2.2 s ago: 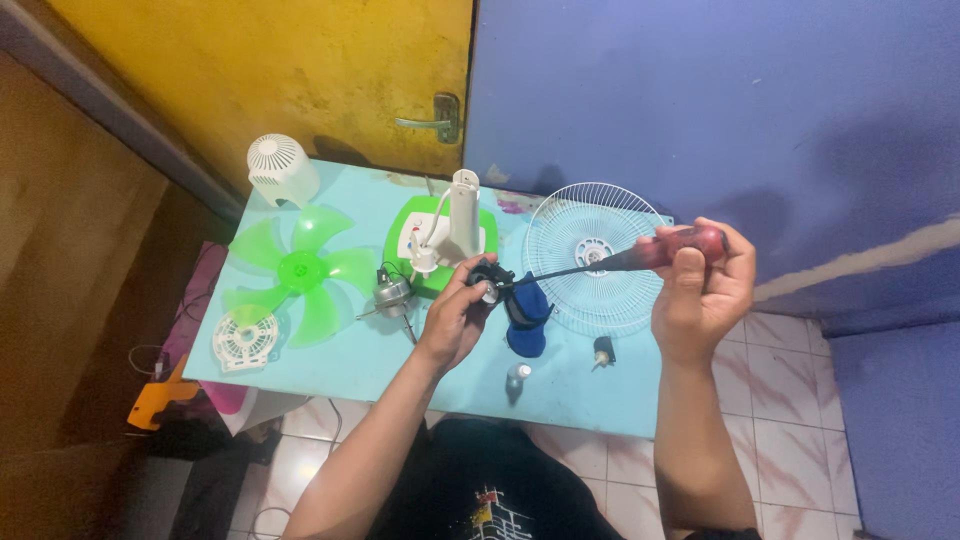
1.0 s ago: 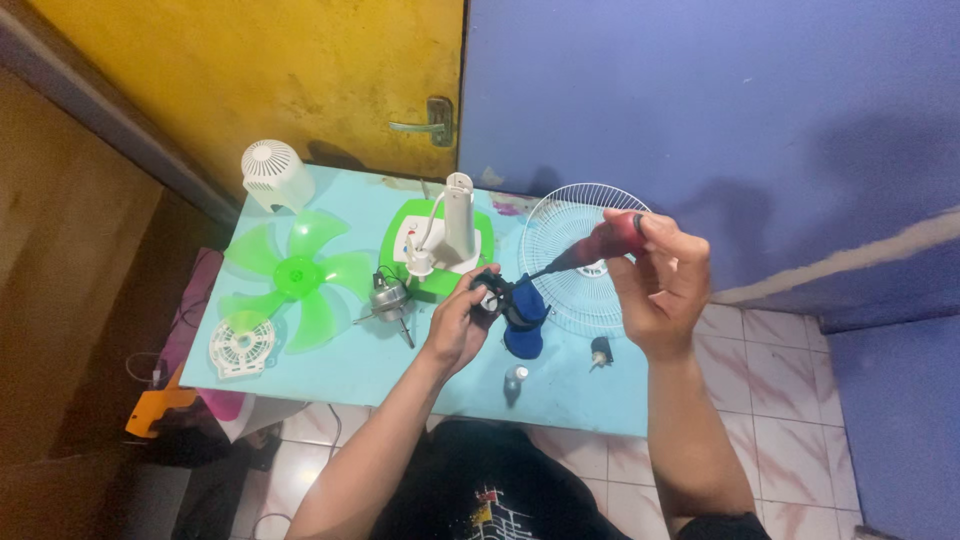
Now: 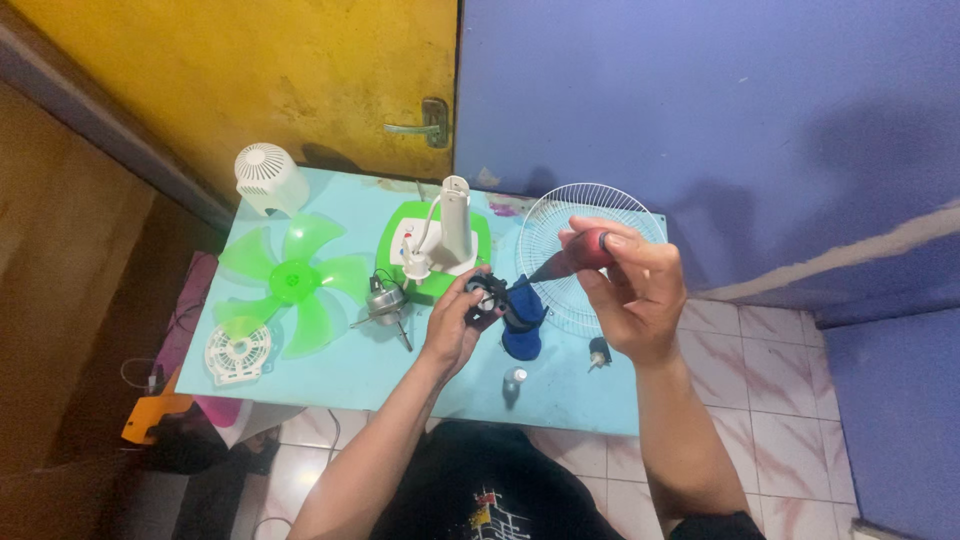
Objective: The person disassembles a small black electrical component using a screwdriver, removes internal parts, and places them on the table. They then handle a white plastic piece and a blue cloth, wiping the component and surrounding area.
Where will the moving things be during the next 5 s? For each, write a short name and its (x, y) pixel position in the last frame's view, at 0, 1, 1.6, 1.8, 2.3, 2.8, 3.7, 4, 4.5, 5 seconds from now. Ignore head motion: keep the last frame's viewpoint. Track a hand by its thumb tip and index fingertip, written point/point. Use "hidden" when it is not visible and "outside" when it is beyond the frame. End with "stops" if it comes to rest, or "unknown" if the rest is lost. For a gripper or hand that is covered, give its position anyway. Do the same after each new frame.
small black plastic gearbox component: (485, 295) (481, 298) (477, 301) (475, 299) (471, 301) (469, 304) (460, 300) (462, 299) (440, 288) (450, 288)
red-handled screwdriver: (559, 264) (537, 272) (536, 279) (538, 276) (533, 279) (537, 278) (532, 273) (535, 272) (586, 271) (543, 319)
left hand: (478, 293)/(487, 269) (470, 292)/(481, 273) (466, 295)/(476, 276) (464, 294)/(473, 276) (460, 296)/(470, 277) (460, 296)/(470, 277) (450, 291)/(457, 274) (452, 295)/(459, 276) (432, 281)/(433, 267) (429, 261)/(449, 274)
right hand: (580, 273)/(611, 243) (561, 293)/(583, 264) (545, 298)/(572, 268) (542, 290)/(577, 261) (544, 292)/(575, 266) (551, 294)/(577, 268) (560, 287)/(580, 265) (557, 280)/(580, 260) (629, 277)/(645, 259) (556, 346)/(570, 350)

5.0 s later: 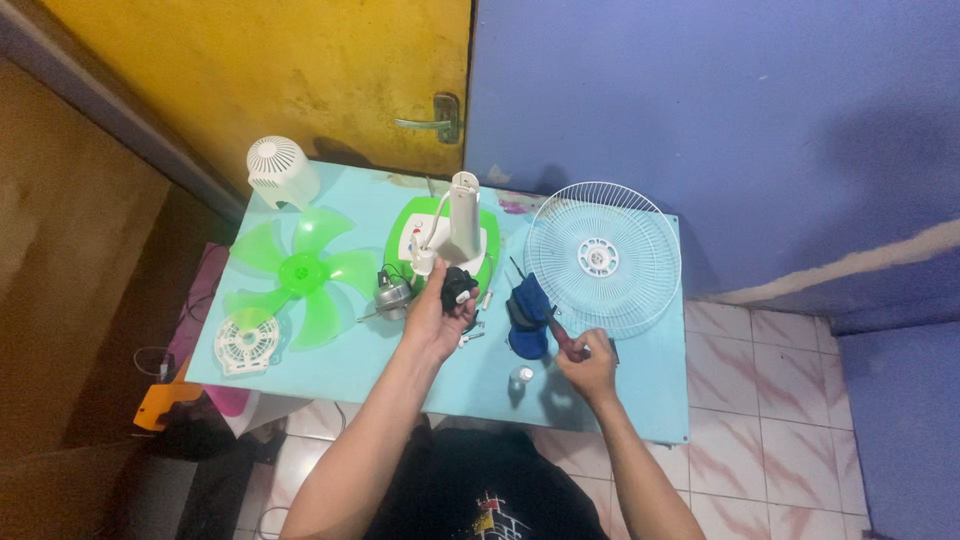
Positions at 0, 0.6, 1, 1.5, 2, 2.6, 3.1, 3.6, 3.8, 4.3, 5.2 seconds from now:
small black plastic gearbox component: (458, 288) (462, 285) (495, 290) (493, 293) (480, 294) (440, 286) (421, 276) (432, 293) (450, 298) (482, 305) (502, 308)
red-handled screwdriver: (552, 321) (540, 319) (538, 318) (535, 317) (531, 316) (531, 316) (531, 316) (531, 316) (531, 316) (531, 316) hidden
left hand: (437, 260)/(457, 273) (433, 261)/(463, 276) (477, 271)/(489, 266) (509, 315)/(491, 272) (492, 316)/(474, 277) (447, 304)/(436, 275) (422, 288)/(418, 272) (439, 307)/(427, 285) (455, 317)/(445, 288) (498, 330)/(477, 288) (515, 332)/(493, 288)
right hand: (565, 348)/(578, 352) (545, 356)/(557, 350) (519, 308)/(525, 301) (522, 314)/(517, 307) (508, 321)/(503, 318) (478, 305)/(473, 305) (453, 311)/(457, 299) (471, 313)/(468, 309) (475, 315)/(468, 312) (513, 316)/(497, 331) (517, 331)/(516, 313)

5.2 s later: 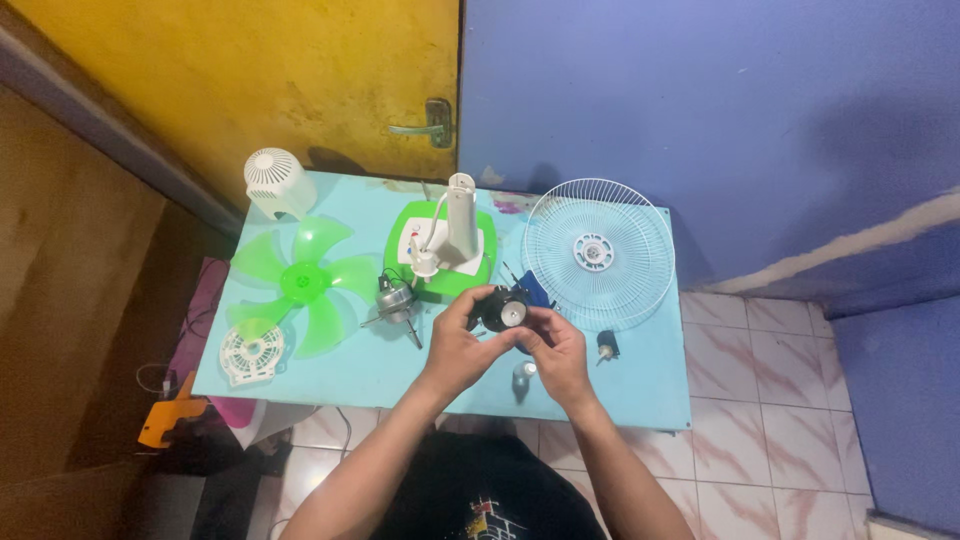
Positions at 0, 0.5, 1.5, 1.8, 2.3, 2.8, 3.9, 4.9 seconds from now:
small black plastic gearbox component: (506, 309) (498, 294) (506, 306) (506, 305) (503, 308) (479, 287) (455, 284) (439, 300)
red-handled screwdriver: hidden hidden hidden hidden hidden hidden (556, 282) (576, 299)
left hand: (521, 332)/(497, 290) (499, 310)/(492, 285) (521, 332)/(501, 301) (521, 334)/(508, 309) (517, 333)/(505, 306) (483, 301)/(480, 290) (435, 266)/(452, 270) (401, 275)/(456, 277)
right hand: (521, 332)/(519, 314) (515, 334)/(520, 314) (520, 328)/(521, 308) (520, 329)/(519, 311) (520, 332)/(518, 316) (523, 323)/(523, 298) (573, 319)/(578, 299) (649, 298)/(649, 277)

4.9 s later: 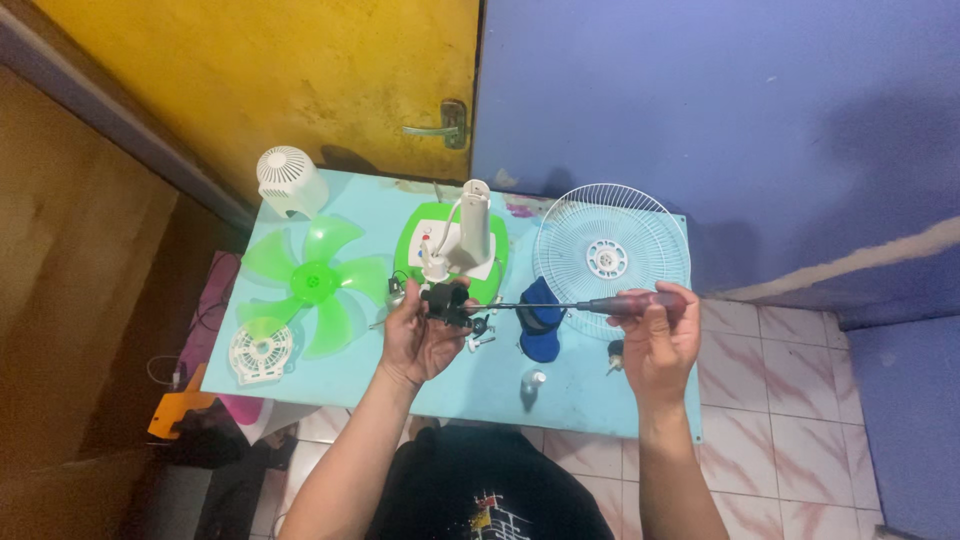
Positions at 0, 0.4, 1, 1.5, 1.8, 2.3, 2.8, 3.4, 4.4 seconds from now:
small black plastic gearbox component: (446, 303) (446, 303) (446, 299) (427, 296) (416, 292) (413, 290) (413, 292) (429, 291) (512, 322)
red-handled screwdriver: (585, 306) (579, 303) (576, 305) (540, 328) (522, 336) (518, 338) (515, 341) (555, 322) hidden
left hand: (408, 277)/(464, 280) (415, 278)/(466, 283) (415, 276)/(467, 278) (401, 266)/(431, 276) (393, 264)/(421, 278) (392, 259)/(419, 274) (392, 264)/(419, 280) (401, 268)/(430, 271) (513, 347)/(527, 314)
right hand: (660, 307)/(661, 286) (647, 309)/(658, 286) (628, 320)/(652, 297) (571, 352)/(581, 335) (555, 363)/(560, 339) (555, 360)/(552, 346) (562, 350)/(554, 360) (580, 342)/(578, 333) (525, 336)/(519, 310)

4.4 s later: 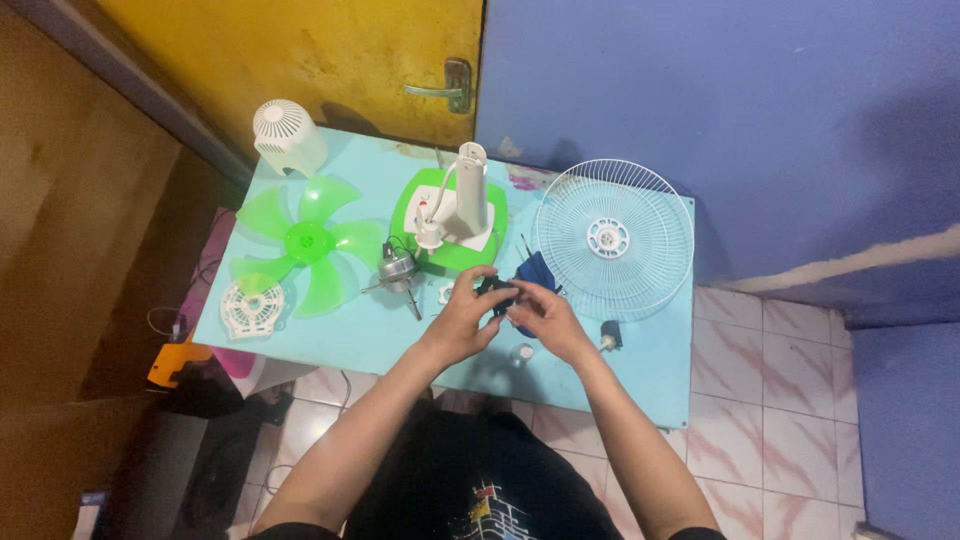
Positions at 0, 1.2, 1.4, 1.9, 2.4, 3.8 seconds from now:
small black plastic gearbox component: (498, 295) (515, 286) (512, 299) (592, 300) (626, 358) (617, 359)
left hand: (499, 322)/(514, 289) (487, 307)/(478, 275) (467, 335)/(462, 317) (499, 315)/(489, 315) (584, 363)/(582, 348) (423, 315)/(416, 307)
right hand: (514, 312)/(510, 286) (512, 303)/(523, 273) (509, 315)/(519, 283) (585, 314)/(606, 290) (617, 370)/(635, 346) (499, 320)/(498, 308)

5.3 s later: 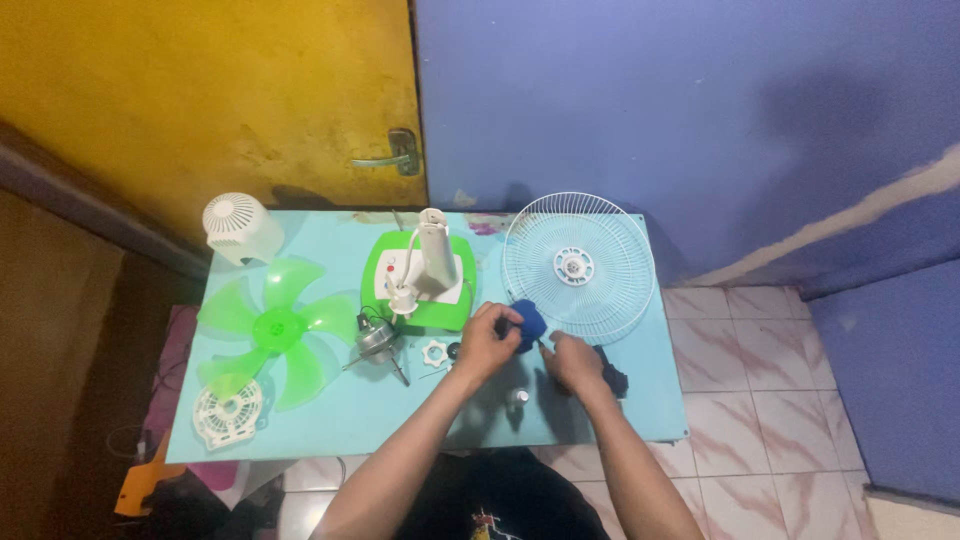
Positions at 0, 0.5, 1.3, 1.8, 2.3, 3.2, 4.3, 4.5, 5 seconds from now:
blue and dark grey cloth: (522, 324) (489, 352) (392, 362) (422, 349) (441, 344) (413, 403) (465, 364) (467, 349) (449, 317)
left hand: (517, 331)/(516, 320) (463, 294)/(470, 276) (369, 336)/(373, 329) (394, 344)/(393, 316) (347, 332)/(377, 330) (339, 394)/(330, 378) (431, 318)/(390, 286) (436, 314)/(386, 263) (426, 315)/(408, 269)
right hand: (543, 351)/(553, 337) (503, 366)/(521, 346) (418, 349)/(408, 331) (438, 330)/(429, 318) (519, 330)/(508, 309) (458, 373)/(471, 365) (468, 350)/(457, 341) (458, 335)/(460, 321) (426, 317)/(414, 299)

